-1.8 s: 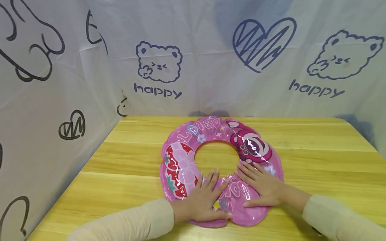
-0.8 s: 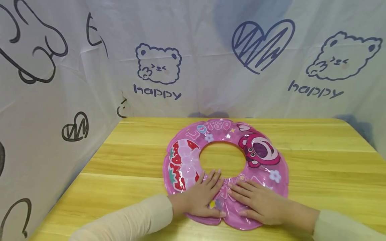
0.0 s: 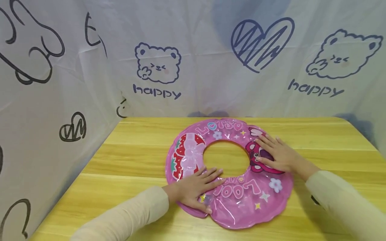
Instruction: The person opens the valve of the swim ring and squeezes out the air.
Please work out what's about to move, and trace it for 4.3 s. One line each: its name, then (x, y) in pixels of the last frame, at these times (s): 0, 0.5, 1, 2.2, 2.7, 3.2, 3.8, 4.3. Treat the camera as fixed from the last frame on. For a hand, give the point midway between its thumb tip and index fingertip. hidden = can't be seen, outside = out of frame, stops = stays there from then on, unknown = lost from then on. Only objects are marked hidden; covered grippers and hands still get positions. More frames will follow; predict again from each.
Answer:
right hand: (251, 148) (250, 155) (245, 165) (231, 193) (223, 197) (220, 202) (242, 164) (251, 148)

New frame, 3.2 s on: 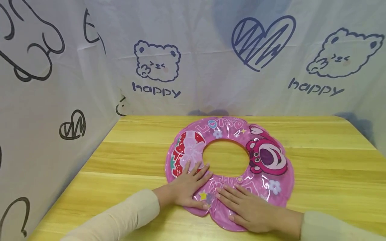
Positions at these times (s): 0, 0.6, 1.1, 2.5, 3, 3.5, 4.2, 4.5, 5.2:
left hand: (208, 185) (198, 165) (197, 149) (200, 163) (200, 167) (204, 180) (204, 183) (204, 184) unknown
right hand: (219, 201) (242, 163) (250, 147) (248, 153) (247, 152) unknown

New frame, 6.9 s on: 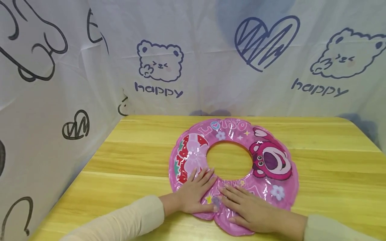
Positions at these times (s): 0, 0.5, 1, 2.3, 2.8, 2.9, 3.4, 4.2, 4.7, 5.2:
pink inflatable swim ring: (233, 173) (233, 173) (234, 173) (232, 164) (233, 164) (232, 164) (232, 167) stops
left hand: (214, 187) (202, 168) (198, 151) (197, 156) (204, 170) (205, 171) (207, 180) (209, 180) (211, 180) (214, 181)
right hand: (220, 203) (245, 166) (257, 151) (253, 154) (252, 154) (253, 154) (250, 164) (241, 177) (226, 189) (221, 193)

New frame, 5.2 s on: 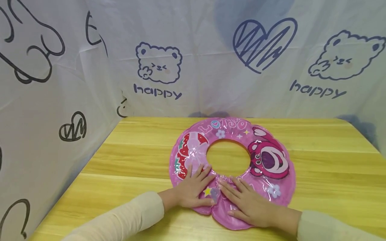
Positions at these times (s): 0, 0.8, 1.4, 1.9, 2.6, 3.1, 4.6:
right hand: (220, 195) (223, 193) (229, 196) (234, 179) (251, 148) (249, 150) (247, 173)

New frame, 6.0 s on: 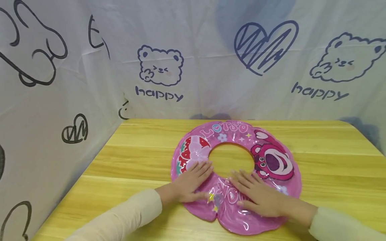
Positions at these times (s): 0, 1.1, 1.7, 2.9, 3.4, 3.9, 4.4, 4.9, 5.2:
left hand: (210, 176) (196, 152) (199, 147) (208, 146) (205, 148) (203, 156) (204, 168) (210, 188) (211, 191)
right hand: (230, 184) (254, 152) (231, 137) (242, 152) (242, 154) unknown

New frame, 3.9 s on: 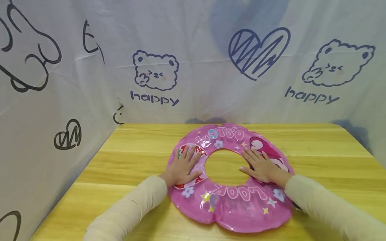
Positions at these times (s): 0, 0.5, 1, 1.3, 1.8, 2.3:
left hand: (199, 160) (200, 172) (206, 192) (207, 195) unknown

